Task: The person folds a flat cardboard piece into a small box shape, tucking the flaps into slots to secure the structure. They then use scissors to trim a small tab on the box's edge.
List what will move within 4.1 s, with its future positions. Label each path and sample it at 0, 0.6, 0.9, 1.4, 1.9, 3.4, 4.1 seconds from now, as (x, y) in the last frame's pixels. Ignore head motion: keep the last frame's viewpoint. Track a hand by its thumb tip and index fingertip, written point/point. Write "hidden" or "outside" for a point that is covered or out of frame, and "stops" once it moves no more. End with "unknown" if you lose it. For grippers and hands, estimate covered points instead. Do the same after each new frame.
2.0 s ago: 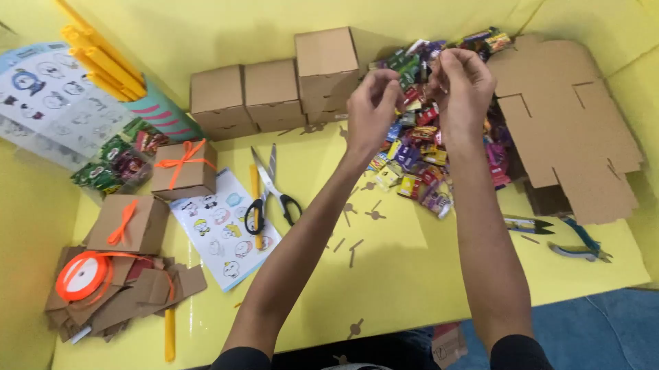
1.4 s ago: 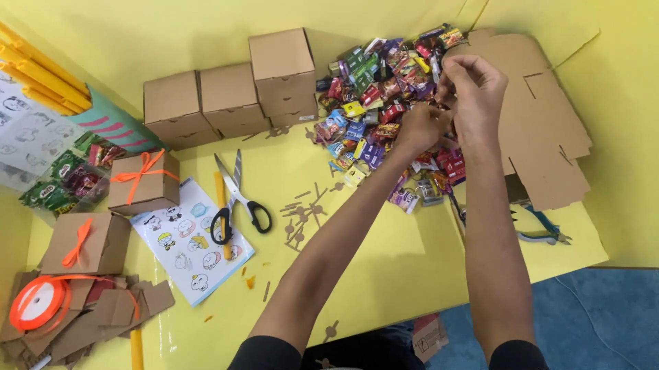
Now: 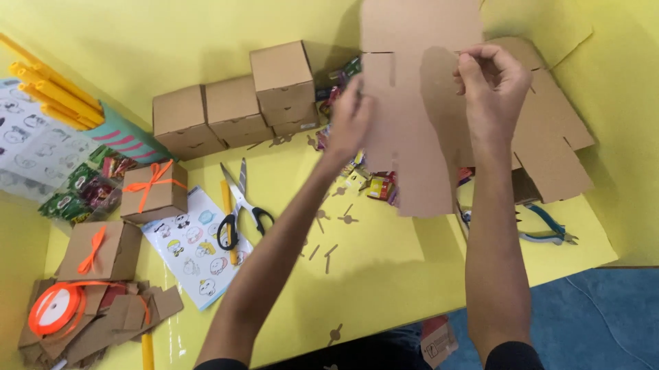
brown cardboard box blank: (422, 101) (253, 137) (234, 165) (229, 158) (229, 178) (248, 199) (249, 216)
left hand: (368, 99)/(371, 73) (219, 134)/(219, 111) (206, 146)/(204, 127) (232, 163)/(223, 158) (244, 167)/(219, 129) (247, 153)/(242, 117) (261, 161)/(260, 129)
right hand: (464, 59)/(458, 58) (311, 107)/(319, 86) (300, 126)/(304, 105) (298, 141)/(310, 135) (286, 119)/(288, 102) (269, 131)/(277, 120) (274, 144)/(272, 106)

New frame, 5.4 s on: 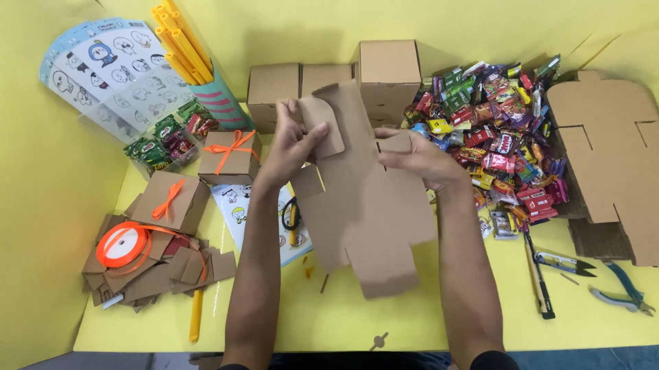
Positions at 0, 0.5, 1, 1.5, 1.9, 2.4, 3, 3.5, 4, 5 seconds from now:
brown cardboard box blank: (360, 190) (369, 142) (359, 135) (374, 122) (368, 124) (359, 124) (359, 127) (356, 132) (355, 157) (362, 176)
left hand: (320, 123)/(301, 110) (343, 129)/(342, 90) (319, 117)/(302, 102) (338, 129)/(354, 119) (340, 125)/(334, 113) (321, 122)/(295, 99) (329, 124)/(322, 105) (336, 137)/(333, 114) (328, 161)/(328, 121) (332, 143)/(343, 142)
right hand: (382, 156)/(374, 136) (392, 121)/(394, 98) (391, 116)/(390, 92) (402, 99)/(393, 126) (386, 111)/(394, 129) (391, 120)/(402, 86) (388, 127)/(389, 113) (379, 135)/(382, 125) (378, 155)/(374, 138) (385, 134)/(382, 133)

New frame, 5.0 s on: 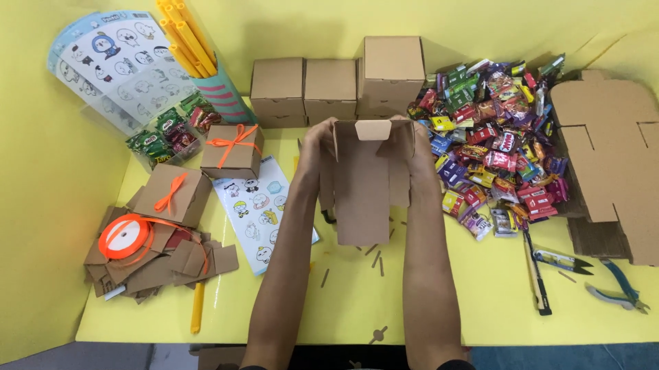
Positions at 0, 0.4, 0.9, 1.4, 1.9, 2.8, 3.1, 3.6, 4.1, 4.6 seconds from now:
brown cardboard box blank: (364, 173) (366, 168) (363, 161) (370, 151) (369, 151) (369, 165) (365, 160) (373, 174) (369, 200) (358, 173)
left hand: (335, 139)/(346, 138) (344, 111)/(350, 122) (324, 97)/(353, 120) (351, 114)/(352, 101) (345, 117)/(344, 102) (348, 117)/(360, 118) (327, 95)/(354, 114) (348, 138)/(355, 127) (345, 157)/(355, 150) (328, 125)/(328, 116)
right hand: (388, 131)/(385, 130) (411, 121)/(406, 129) (390, 120)/(382, 107) (390, 108)/(387, 101) (388, 107)/(379, 94) (399, 116)/(391, 128) (378, 136)/(377, 110) (377, 140)/(378, 127) (374, 161)/(370, 145) (418, 99)/(386, 91)

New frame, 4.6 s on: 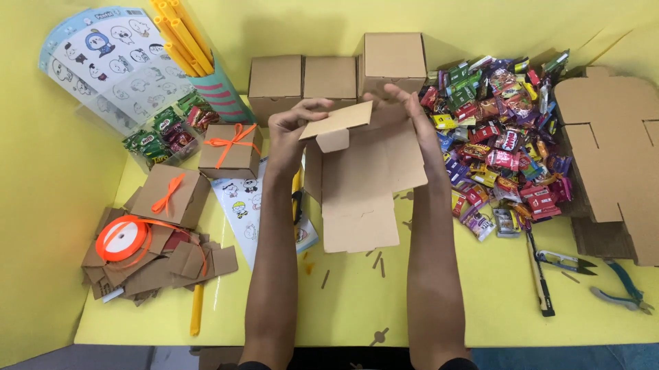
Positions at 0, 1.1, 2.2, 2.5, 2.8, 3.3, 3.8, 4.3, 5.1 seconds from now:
brown cardboard box blank: (358, 173) (355, 166) (391, 132) (391, 131) (377, 125) (358, 109) (359, 96) (358, 105) (361, 98)
left hand: (327, 124)/(328, 115) (335, 118)/(336, 102) (351, 159)/(359, 119) (359, 156)/(351, 129) (352, 136)/(340, 134) (328, 122)/(322, 122) (329, 119)/(320, 116) (309, 112)/(289, 88) (335, 121)/(336, 132)
right hand: (420, 97)/(387, 88) (390, 101)/(377, 104) (406, 105)/(401, 93) (423, 89)/(402, 92) (436, 84)/(404, 82) (426, 144)/(430, 111) (399, 109)/(414, 102) (408, 101)/(437, 76) (367, 114)/(365, 119)

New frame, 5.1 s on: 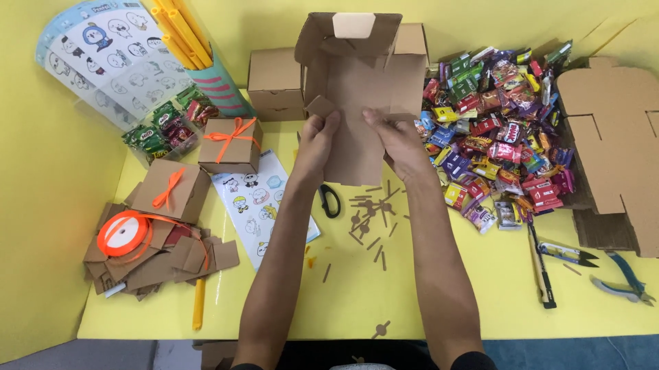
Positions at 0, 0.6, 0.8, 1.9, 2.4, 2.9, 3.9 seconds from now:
brown cardboard box blank: (361, 90) (362, 88) (370, 85) (367, 87) (373, 81) (368, 88) (341, 78)
left hand: (335, 115)/(336, 125) (342, 114)/(347, 111) (355, 112)/(358, 118) (351, 120)/(353, 138) (369, 159)/(313, 79) (351, 135)/(348, 127) (340, 110)/(333, 110)
right hand: (367, 107)/(365, 112) (378, 101)/(372, 109) (381, 97)/(376, 110) (373, 101)/(382, 96) (375, 104)/(386, 88) (414, 85)/(379, 81) (390, 96)/(393, 62)

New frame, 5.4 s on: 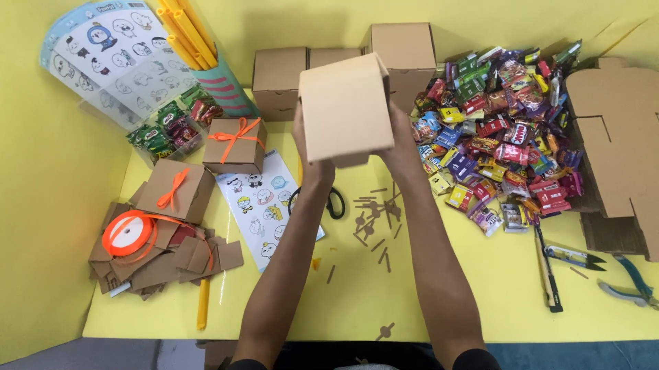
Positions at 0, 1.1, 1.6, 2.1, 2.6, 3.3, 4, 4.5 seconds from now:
brown cardboard box blank: (347, 108) (380, 83) (364, 67) (327, 90) (378, 68) (379, 87) (346, 86) (311, 70)
left hand: (322, 111)/(321, 98) (371, 120)/(356, 101) (362, 108)/(355, 102) (286, 78)/(294, 78) (325, 104)/(334, 78) (340, 123)/(346, 117) (337, 124)/(343, 118) (327, 111)/(338, 116)
right hand: (358, 122)/(360, 101) (376, 106)/(382, 107) (376, 99)/(380, 112) (371, 129)/(372, 119) (393, 110)/(393, 101) (383, 108)/(392, 105) (367, 112)/(370, 102) (348, 112)/(371, 80)

